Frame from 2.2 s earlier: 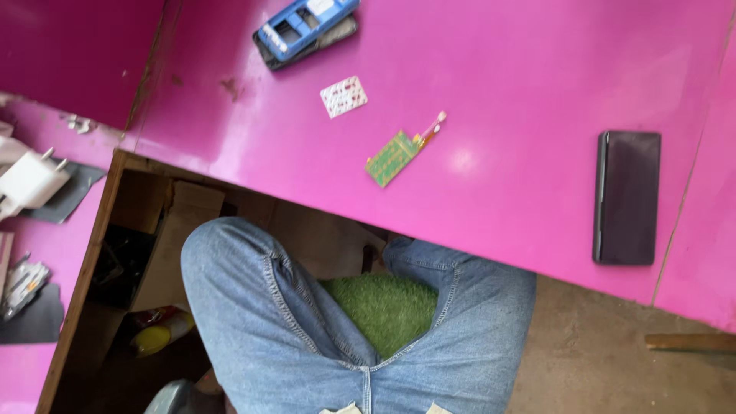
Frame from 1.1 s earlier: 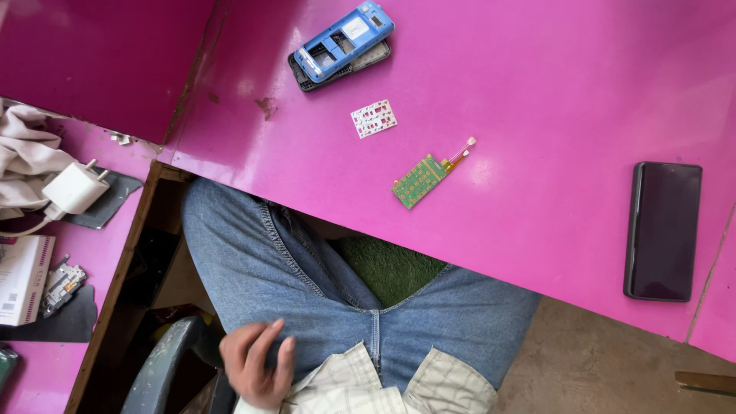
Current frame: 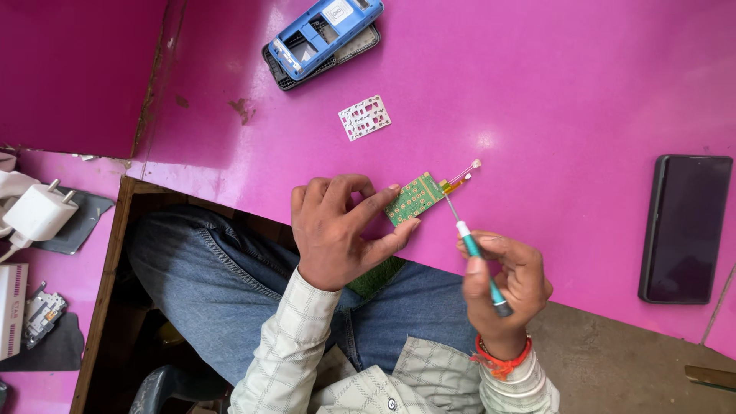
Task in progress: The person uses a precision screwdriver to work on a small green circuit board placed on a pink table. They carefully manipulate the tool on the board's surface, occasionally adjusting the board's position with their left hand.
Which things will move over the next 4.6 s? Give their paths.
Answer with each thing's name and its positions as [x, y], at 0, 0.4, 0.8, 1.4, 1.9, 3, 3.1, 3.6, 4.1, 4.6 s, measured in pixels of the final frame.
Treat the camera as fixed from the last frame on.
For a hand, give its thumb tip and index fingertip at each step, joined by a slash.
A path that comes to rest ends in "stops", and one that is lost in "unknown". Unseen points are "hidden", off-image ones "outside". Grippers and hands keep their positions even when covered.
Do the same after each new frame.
teal precision screwdriver: [477, 258] [463, 264] [459, 263] [461, 262] [454, 261] [454, 262] [456, 259] [453, 261] stops
right hand: [477, 254]/[489, 239] [450, 255]/[469, 248] [447, 255]/[463, 250] [447, 253]/[464, 247] [442, 253]/[458, 248] [443, 250]/[457, 245] [441, 251]/[457, 245] [443, 250]/[458, 246] [441, 255]/[453, 249] [440, 255]/[454, 249]

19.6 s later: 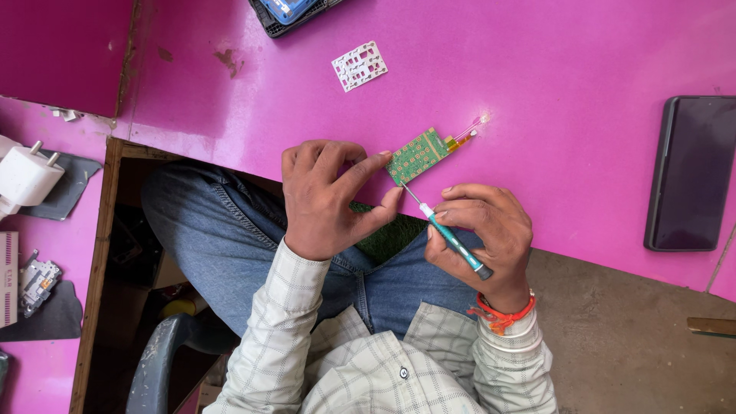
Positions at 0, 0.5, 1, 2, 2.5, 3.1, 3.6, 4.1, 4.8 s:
teal precision screwdriver: [446, 232] [439, 225] [446, 215] [451, 225] [451, 221] [449, 220] [445, 218] [449, 219] [451, 219]
right hand: [435, 224]/[444, 218] [423, 219]/[437, 206] [428, 208]/[432, 183] [418, 202]/[435, 193] stops

